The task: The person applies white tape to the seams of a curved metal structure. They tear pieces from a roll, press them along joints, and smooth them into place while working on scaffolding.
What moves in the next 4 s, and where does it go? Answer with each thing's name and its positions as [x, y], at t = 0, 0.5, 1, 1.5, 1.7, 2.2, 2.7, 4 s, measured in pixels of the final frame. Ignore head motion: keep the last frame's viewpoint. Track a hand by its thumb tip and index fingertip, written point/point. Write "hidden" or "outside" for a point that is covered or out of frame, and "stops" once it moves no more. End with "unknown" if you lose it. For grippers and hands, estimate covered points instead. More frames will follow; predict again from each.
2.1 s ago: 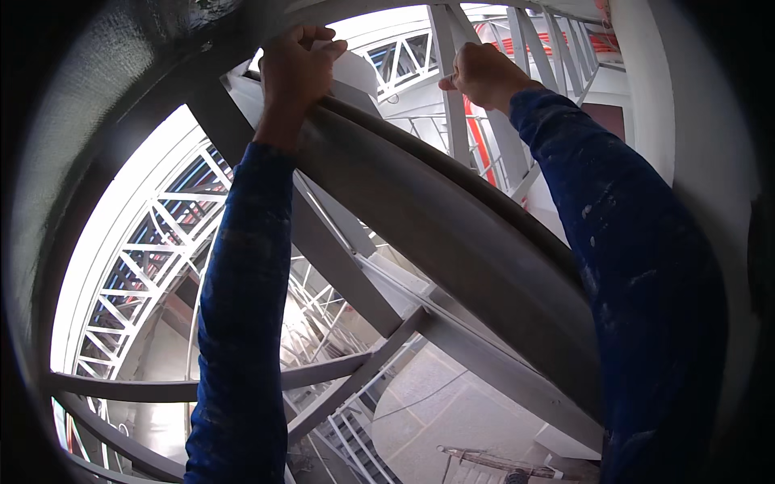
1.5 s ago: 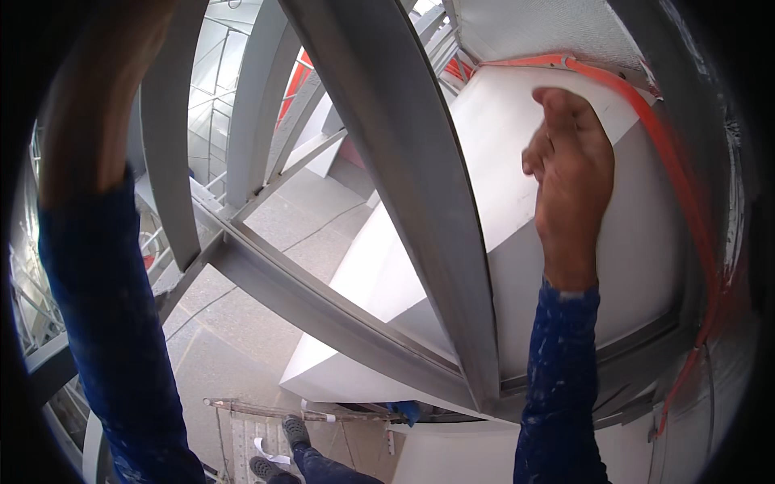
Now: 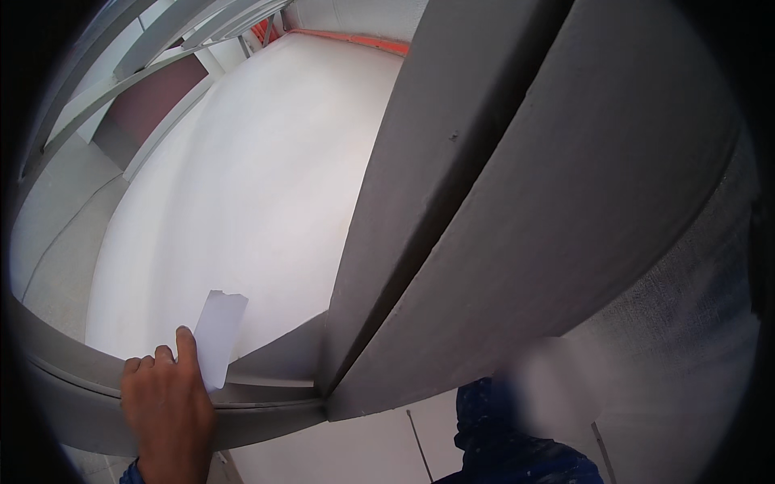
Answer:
white backing paper strip: [219, 336] [223, 349] [226, 353] [227, 355] [226, 353] [219, 350] [222, 350] [435, 426]
left hand: [178, 377]/[175, 350] [184, 376]/[182, 369] [194, 380]/[189, 379] [194, 376]/[190, 379] [192, 375]/[189, 377] [187, 372]/[182, 373] [184, 374]/[182, 374] [419, 434]/[416, 411]
right hand: [497, 235]/[538, 177] [532, 207]/[532, 181] [565, 200]/[598, 146] [569, 216]/[589, 154] [569, 216]/[580, 162] [512, 180]/[551, 138] [523, 144]/[569, 129] [455, 453]/[414, 373]

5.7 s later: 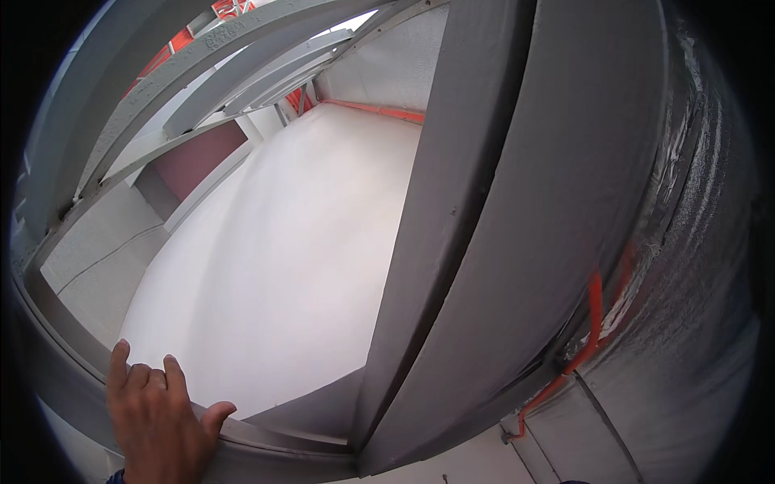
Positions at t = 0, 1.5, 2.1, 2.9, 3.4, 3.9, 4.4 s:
left hand: [236, 408]/[160, 370] [223, 406]/[178, 400] [222, 394]/[174, 401] [213, 409]/[178, 381] outside unknown
right hand: [496, 214]/[509, 234] [495, 226]/[494, 244] outside outside outside unknown

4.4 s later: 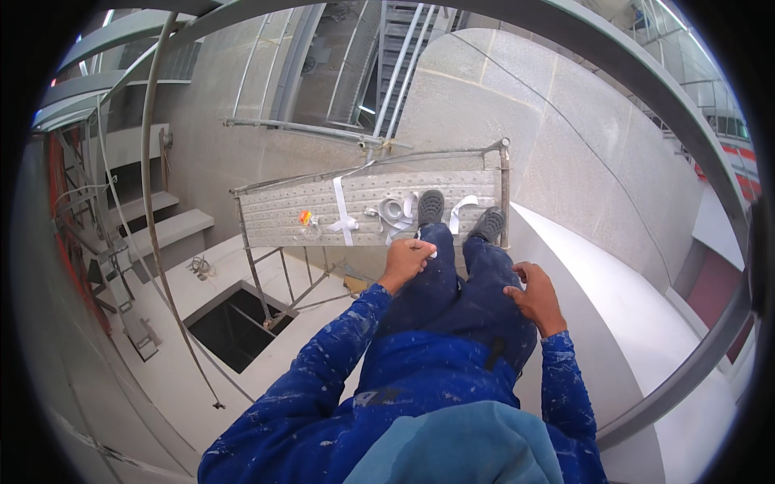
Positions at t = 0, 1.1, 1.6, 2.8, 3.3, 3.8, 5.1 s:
white backing paper strip: [432, 253] [369, 262] hidden hidden hidden hidden hidden
left hand: [433, 249]/[430, 253] [370, 263]/[371, 259] [373, 249]/[370, 243] [387, 224]/[375, 206] unknown
right hand: [507, 291]/[516, 270] [462, 297]/[473, 283] [494, 319]/[505, 313] [523, 325]/[531, 318] [518, 272]/[524, 268] [523, 199]/[533, 201] [521, 168]/[526, 166]

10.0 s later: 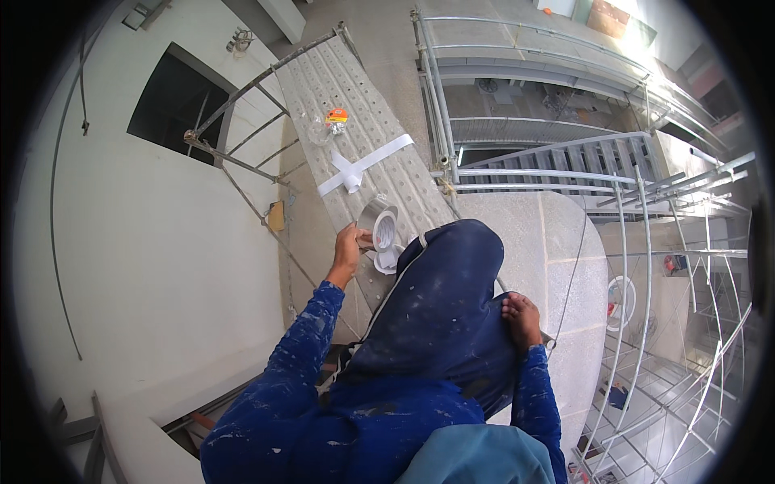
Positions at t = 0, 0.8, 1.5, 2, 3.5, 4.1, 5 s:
silver foil tape roll: [379, 226] [443, 310] [437, 290] [528, 259] [527, 235] hidden hidden
left hand: [358, 231]/[371, 230] [472, 318]/[466, 307] [465, 314]/[449, 300] [570, 286]/[574, 252] [547, 257]/[533, 249] [565, 220]/[558, 217] [736, 324]/[729, 284]
right hand: [513, 295]/[508, 295] [570, 264]/[572, 238] [488, 311]/[491, 307] [580, 294]/[579, 298] [592, 348]/[601, 353] [653, 357]/[658, 343] unknown

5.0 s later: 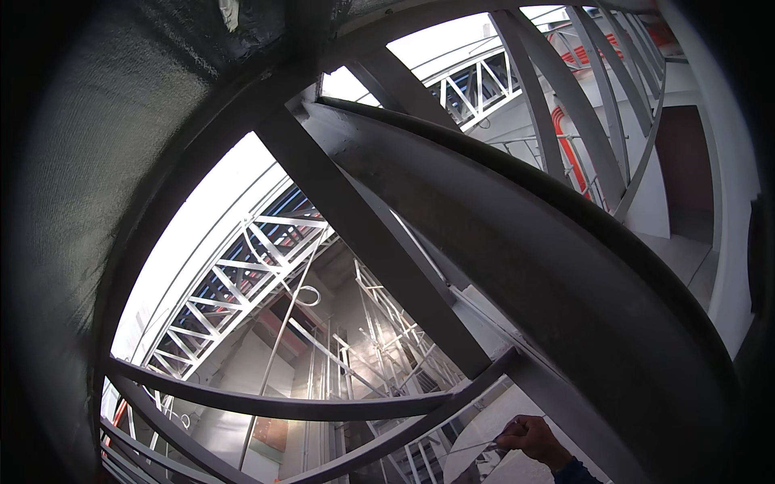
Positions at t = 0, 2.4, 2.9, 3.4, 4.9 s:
left hand: outside [345, 85]/[341, 87] [352, 87]/[355, 99] [365, 89]/[366, 98] [353, 52]/[361, 55]
right hand: [498, 443]/[504, 439] outside unknown

